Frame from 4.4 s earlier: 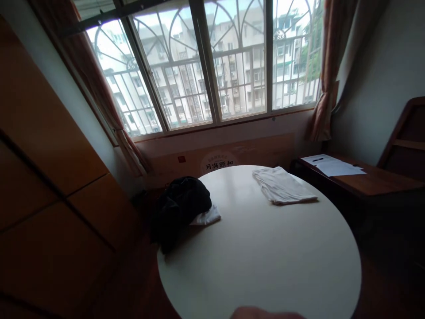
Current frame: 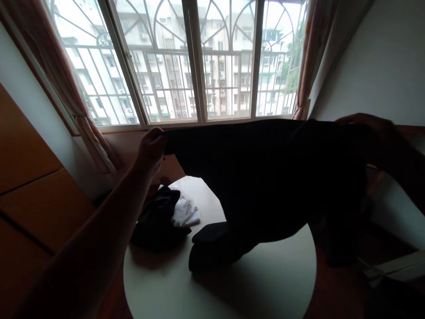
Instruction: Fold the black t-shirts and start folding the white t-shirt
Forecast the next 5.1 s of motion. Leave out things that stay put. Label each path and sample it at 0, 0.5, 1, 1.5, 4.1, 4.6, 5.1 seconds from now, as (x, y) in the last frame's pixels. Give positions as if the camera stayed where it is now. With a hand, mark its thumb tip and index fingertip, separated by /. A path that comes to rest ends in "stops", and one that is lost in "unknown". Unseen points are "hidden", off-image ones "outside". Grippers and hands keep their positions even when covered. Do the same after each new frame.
black t-shirt with pink lettering: (272, 182) (234, 125) (266, 236) (277, 255) hidden (260, 188) (241, 232)

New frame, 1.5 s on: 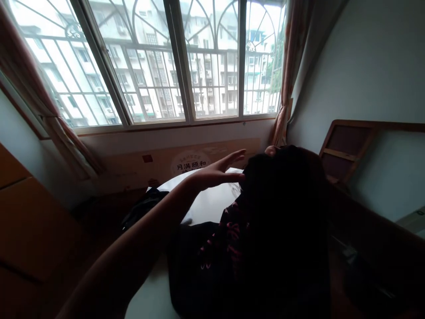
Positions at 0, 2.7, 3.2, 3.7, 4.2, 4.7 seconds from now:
black t-shirt with pink lettering: (262, 244) hidden (247, 183) (232, 229) (233, 233) (233, 233)

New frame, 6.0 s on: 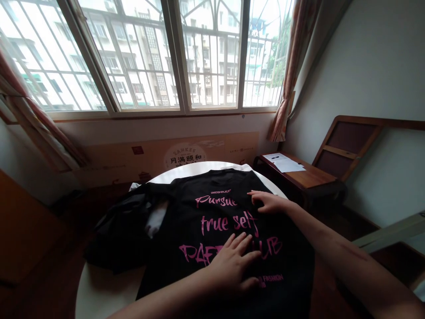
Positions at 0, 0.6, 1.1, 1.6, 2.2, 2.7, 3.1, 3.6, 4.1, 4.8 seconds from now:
right hand: (261, 210)/(257, 206) (260, 185)/(264, 185) (259, 185)/(260, 180) (251, 234)/(244, 225) (238, 222)/(233, 216) (175, 199)/(177, 181) (199, 183)/(201, 183) (199, 195)/(196, 181) (178, 180)/(185, 170) (194, 174)/(197, 171)

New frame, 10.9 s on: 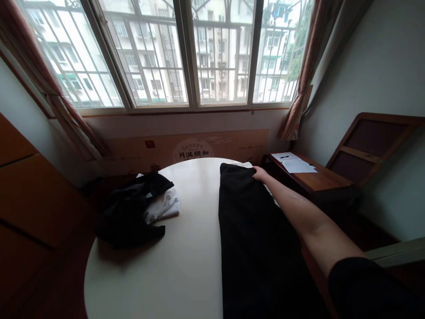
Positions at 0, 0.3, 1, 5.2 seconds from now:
black t-shirt with pink lettering: (258, 239) (258, 236) (254, 223) hidden
right hand: (249, 168)/(251, 168) (251, 173)/(255, 168) (244, 162)/(244, 155) unknown

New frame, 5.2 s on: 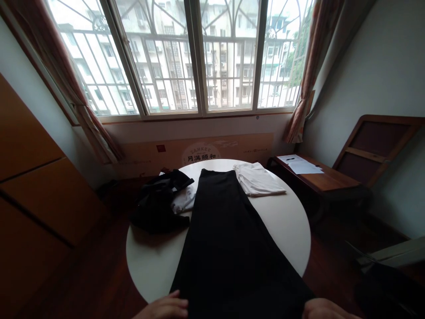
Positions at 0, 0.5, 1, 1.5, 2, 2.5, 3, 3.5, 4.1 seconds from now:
black t-shirt with pink lettering: hidden hidden (226, 220) (226, 215) (225, 215) (226, 212) (225, 215) (223, 214) (230, 198)

